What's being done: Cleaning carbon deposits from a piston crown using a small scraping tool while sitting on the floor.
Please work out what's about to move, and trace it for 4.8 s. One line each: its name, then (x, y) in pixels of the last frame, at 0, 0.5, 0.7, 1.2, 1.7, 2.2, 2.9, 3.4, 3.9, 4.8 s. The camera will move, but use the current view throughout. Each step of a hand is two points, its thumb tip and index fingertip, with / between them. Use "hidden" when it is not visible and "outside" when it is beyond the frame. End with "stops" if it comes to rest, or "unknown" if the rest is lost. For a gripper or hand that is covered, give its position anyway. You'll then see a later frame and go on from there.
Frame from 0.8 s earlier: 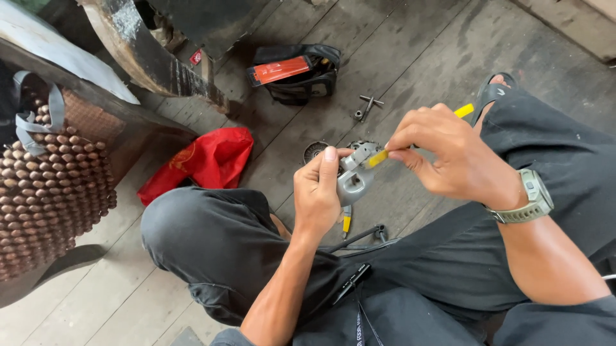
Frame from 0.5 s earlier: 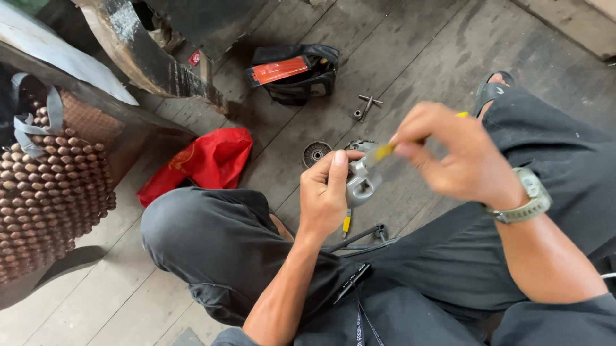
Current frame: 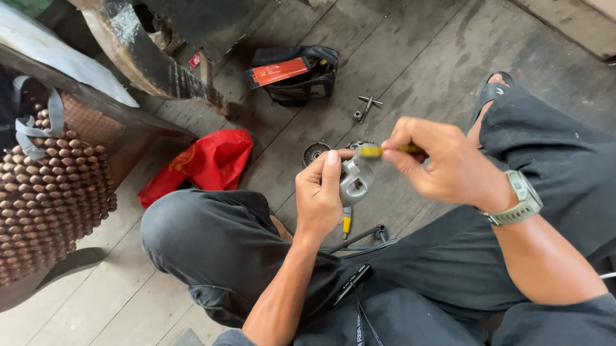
small yellow-handled brush: (408, 149) (404, 158) (412, 146) (409, 134) (402, 143) (409, 135) (406, 140) (409, 134) (400, 145) (402, 143)
right hand: (388, 154)/(391, 153) (384, 166)/(386, 159) (392, 158)/(391, 150) (387, 154)/(384, 153) (384, 160)/(378, 162) (389, 153)/(386, 154) (387, 155)/(383, 159) (393, 151)/(385, 153) (383, 157)/(374, 166) (384, 160)/(378, 164)

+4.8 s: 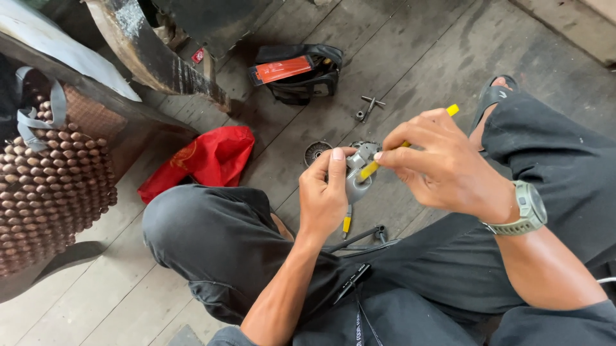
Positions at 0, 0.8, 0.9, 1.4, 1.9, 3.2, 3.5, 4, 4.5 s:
gray metal engine part: (359, 173) (363, 175) (364, 175) (364, 174) (361, 170) (359, 168) (360, 166) (356, 163) (346, 161)
small yellow-handled brush: (407, 143) (413, 140) (415, 136) (423, 132) (418, 138) (421, 136) (422, 137) (437, 125) (420, 145)
left hand: (338, 151)/(360, 157) (344, 155)/(364, 154) (346, 157)/(364, 153) (383, 194)/(368, 147) (381, 186)/(362, 144) (381, 185)/(359, 140) (381, 184)/(359, 141) (383, 180)/(349, 137) (377, 173)/(336, 139)
right hand: (388, 160)/(382, 164) (393, 157)/(387, 160) (397, 154)/(389, 156) (404, 149)/(397, 152) (400, 151)/(391, 158) (407, 144)/(391, 155) (401, 147)/(392, 157) (414, 135)/(410, 132) (404, 148)/(399, 141)

